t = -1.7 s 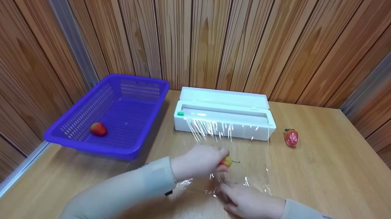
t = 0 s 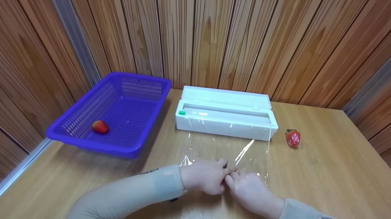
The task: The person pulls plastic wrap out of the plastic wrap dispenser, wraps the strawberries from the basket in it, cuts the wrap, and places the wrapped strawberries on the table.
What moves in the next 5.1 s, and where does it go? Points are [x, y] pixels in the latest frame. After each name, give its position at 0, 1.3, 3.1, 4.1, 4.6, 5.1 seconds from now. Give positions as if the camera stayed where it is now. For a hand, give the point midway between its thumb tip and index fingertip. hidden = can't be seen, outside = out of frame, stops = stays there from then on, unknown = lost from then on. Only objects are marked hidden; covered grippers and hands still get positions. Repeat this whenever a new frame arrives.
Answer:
red strawberry: [227, 175] [224, 171] [223, 168] [224, 165] [228, 164] [225, 156]
clear plastic wrap sheet: [226, 155] [225, 154] [226, 156] [225, 153] [226, 148] [225, 145]
left hand: [235, 179] [229, 168] unknown

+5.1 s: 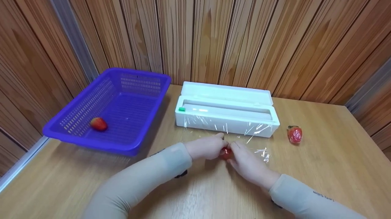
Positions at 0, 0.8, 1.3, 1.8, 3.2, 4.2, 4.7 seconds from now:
red strawberry: [226, 153] [225, 147] [225, 146] [229, 144] [224, 141] stops
clear plastic wrap sheet: [226, 142] [227, 142] [225, 142] [225, 140] [223, 138] [207, 140] [207, 140]
left hand: [227, 150] [201, 141] [203, 132] [229, 143] [196, 112] [191, 112] [191, 112]
right hand: [230, 154] [230, 146] [229, 145] [232, 143] [230, 144] [225, 135] [191, 116]

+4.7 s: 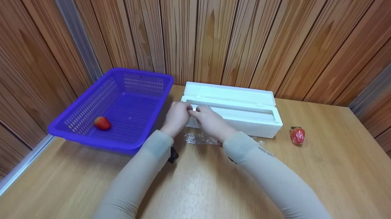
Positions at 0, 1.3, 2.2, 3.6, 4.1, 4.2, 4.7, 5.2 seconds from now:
right hand: [194, 116] [191, 110] [199, 112] [261, 124] [275, 126] [277, 126] [280, 124] [272, 120]

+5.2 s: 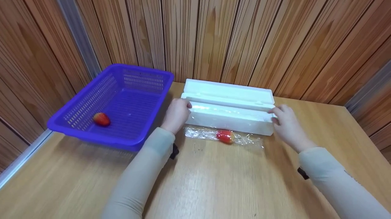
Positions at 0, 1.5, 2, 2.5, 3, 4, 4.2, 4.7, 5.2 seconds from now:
red strawberry: [225, 136] [223, 156] [222, 163] [218, 159] [221, 151] [227, 134] [226, 135] stops
clear plastic wrap sheet: [225, 136] [223, 147] [218, 156] [219, 156] [221, 150] [227, 134] stops
left hand: [192, 110] [221, 153] [215, 158] [216, 152] [219, 152] [223, 131] [222, 132] [223, 136] [228, 133]
right hand: [271, 118] [223, 157] [226, 161] [223, 162] [225, 153] [233, 132] [232, 132] [229, 133] [233, 128]

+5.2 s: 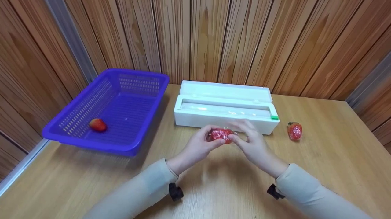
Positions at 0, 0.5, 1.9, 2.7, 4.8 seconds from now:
red strawberry: [221, 136] [223, 133] [227, 137] [244, 139] [316, 137]
clear plastic wrap sheet: [222, 136] [224, 133] [229, 136] [245, 135] [316, 136]
left hand: [226, 134] [228, 132] [231, 135] [248, 136] [326, 149]
right hand: [230, 128] [235, 125] [238, 126] [252, 128] [322, 136]

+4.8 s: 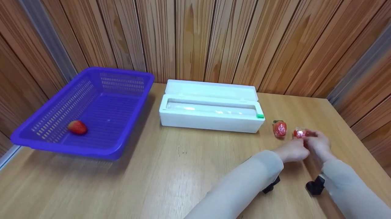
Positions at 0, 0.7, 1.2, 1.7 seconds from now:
left hand: [309, 146] [309, 148] [295, 138] [203, 102]
right hand: [305, 133] [305, 135] [305, 134] [305, 117]

